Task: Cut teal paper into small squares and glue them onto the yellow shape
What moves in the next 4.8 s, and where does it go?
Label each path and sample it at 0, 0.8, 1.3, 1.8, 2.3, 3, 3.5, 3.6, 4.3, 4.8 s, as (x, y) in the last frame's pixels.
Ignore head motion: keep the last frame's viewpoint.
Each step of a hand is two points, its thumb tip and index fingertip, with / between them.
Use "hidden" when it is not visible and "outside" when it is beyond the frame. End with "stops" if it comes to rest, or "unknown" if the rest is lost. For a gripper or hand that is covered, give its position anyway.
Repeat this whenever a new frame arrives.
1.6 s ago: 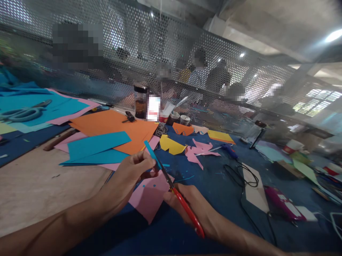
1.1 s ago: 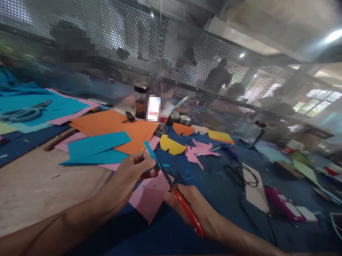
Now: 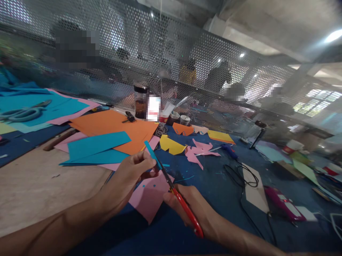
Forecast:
red and yellow handled scissors: (175, 191) (175, 190) (186, 176) (186, 172) (188, 166) (191, 169) (190, 167) (189, 166) (186, 171) (191, 170)
narrow teal paper strip: (153, 154) (153, 154) (154, 156) (156, 156) (156, 165) (174, 195) (175, 188) (175, 188) (170, 188) (167, 203)
left hand: (161, 160)/(148, 170) (161, 160)/(150, 169) (160, 160)/(153, 169) (162, 162)/(154, 169) (163, 168)/(162, 167) (165, 178)/(171, 177) (159, 165)/(157, 167) (161, 167)/(159, 168) (171, 181)/(169, 178) (179, 189)/(170, 189)
right hand: (164, 197)/(176, 207) (163, 198)/(177, 207) (175, 179)/(191, 185) (182, 178)/(191, 178) (179, 174)/(184, 189) (174, 187)/(180, 184) (174, 186)/(181, 182) (174, 187)/(181, 184) (170, 189)/(179, 185) (172, 183)/(181, 177)

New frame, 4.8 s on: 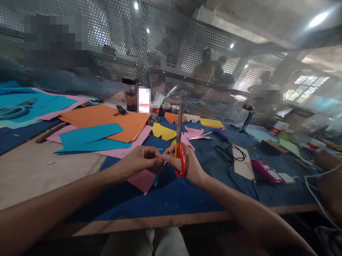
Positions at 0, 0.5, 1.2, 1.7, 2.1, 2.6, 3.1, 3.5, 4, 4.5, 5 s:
red and yellow handled scissors: (178, 144) (184, 140) (181, 141) (180, 137) (180, 139) (181, 140) (172, 153) (170, 160) (170, 163) (170, 166) (170, 167)
narrow teal paper strip: (158, 174) (163, 156) (162, 154) (162, 151) (162, 152) (162, 153) (147, 142) (146, 141) (148, 142) stops
left hand: (168, 161)/(162, 163) (161, 159)/(159, 161) (162, 155)/(156, 161) (166, 150)/(159, 156) (164, 152)/(158, 158) (162, 152)/(155, 158) (147, 142)/(143, 149) (148, 140)/(143, 148) (150, 142)/(146, 149) stops
right hand: (162, 156)/(171, 152) (166, 153)/(175, 150) (165, 151)/(173, 151) (163, 150)/(171, 148) (162, 149)/(170, 150) (165, 149)/(172, 152) (164, 159)/(177, 169) (162, 170)/(175, 175) (160, 173)/(174, 177) (160, 176)/(175, 179) (160, 176)/(175, 180)

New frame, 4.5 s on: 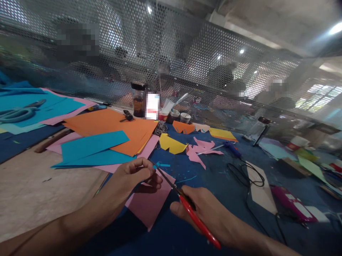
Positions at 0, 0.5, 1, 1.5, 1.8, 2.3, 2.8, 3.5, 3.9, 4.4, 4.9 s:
red and yellow handled scissors: (181, 196) (181, 197) (180, 198) (180, 198) (180, 198) (180, 198) (183, 197) (202, 179) (211, 186) stops
narrow teal paper strip: (155, 167) (155, 168) (155, 168) (154, 169) (155, 168) (154, 168) (153, 166) (157, 166) (161, 172) (163, 175) (162, 177)
left hand: (159, 168)/(153, 175) (159, 168)/(153, 176) (159, 168)/(152, 176) (159, 169)/(152, 176) (158, 168)/(152, 176) (159, 169)/(152, 176) (156, 165)/(151, 175) (159, 166)/(157, 172) (164, 172)/(161, 177) (166, 179)/(161, 183) (158, 168)/(158, 176)
right hand: (169, 209)/(186, 212) (169, 209)/(186, 214) (170, 209)/(186, 214) (170, 208)/(186, 215) (171, 209)/(186, 214) (170, 208)/(186, 214) (171, 210)/(187, 211) (204, 188)/(202, 179) (187, 180)/(189, 174) (168, 169)/(171, 171) (176, 171)/(177, 172)

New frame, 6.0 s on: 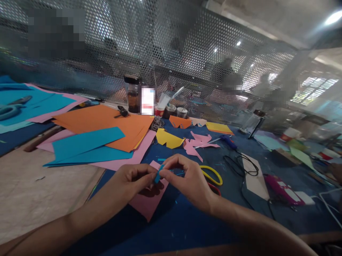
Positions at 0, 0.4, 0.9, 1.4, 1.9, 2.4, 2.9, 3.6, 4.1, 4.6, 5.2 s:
narrow teal paper strip: (158, 176) (160, 173) (160, 173) (160, 173) (160, 171) stops
right hand: (160, 172)/(165, 173) (161, 172)/(166, 172) (162, 171)/(166, 167) (161, 170)/(165, 165) (162, 165)/(163, 166) (164, 163)/(166, 168) (165, 163)/(166, 168) (165, 162)/(166, 167) (165, 162)/(167, 167) stops

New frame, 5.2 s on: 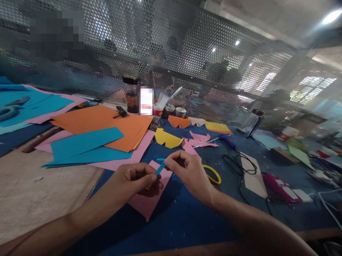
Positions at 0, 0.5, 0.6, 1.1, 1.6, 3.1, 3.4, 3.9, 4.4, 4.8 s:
narrow teal paper strip: (160, 169) (159, 169) (159, 169) (159, 170) (157, 170) (155, 174) stops
left hand: (162, 175)/(158, 182) (156, 169)/(161, 179) (157, 167)/(160, 179) (161, 173)/(156, 180) (161, 173)/(154, 180) (160, 170)/(158, 178) (158, 170)/(158, 178) (159, 170)/(159, 174) (159, 174)/(157, 176) (162, 177)/(160, 179)
right hand: (166, 160)/(166, 164) (165, 160)/(166, 165) (165, 160)/(166, 165) (161, 164)/(163, 169) (160, 170)/(161, 170) (160, 176)/(157, 174) (161, 176)/(157, 174) (162, 175)/(157, 172) (161, 174)/(157, 171) (158, 173)/(162, 175)

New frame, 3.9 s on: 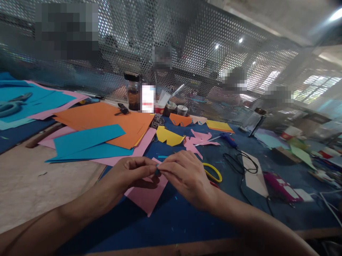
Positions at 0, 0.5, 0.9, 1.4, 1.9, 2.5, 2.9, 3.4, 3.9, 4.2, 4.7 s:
left hand: (160, 167)/(160, 171) (160, 171)/(159, 172) (164, 173)/(162, 176) (163, 171)/(161, 170) (163, 175)/(163, 179) (166, 174)/(161, 180) (165, 176)/(162, 180) (164, 178)/(162, 180) (168, 176)/(161, 185) (166, 177)/(160, 184) (165, 177)/(159, 184)
right hand: (164, 172)/(158, 169) (163, 170)/(158, 168) (160, 170)/(163, 172) (161, 168)/(164, 171) (163, 165)/(166, 168) (162, 166)/(163, 169) (162, 166)/(164, 170) (162, 165)/(165, 170) (162, 168)/(167, 174) (160, 169)/(163, 173) (164, 170)/(163, 173)

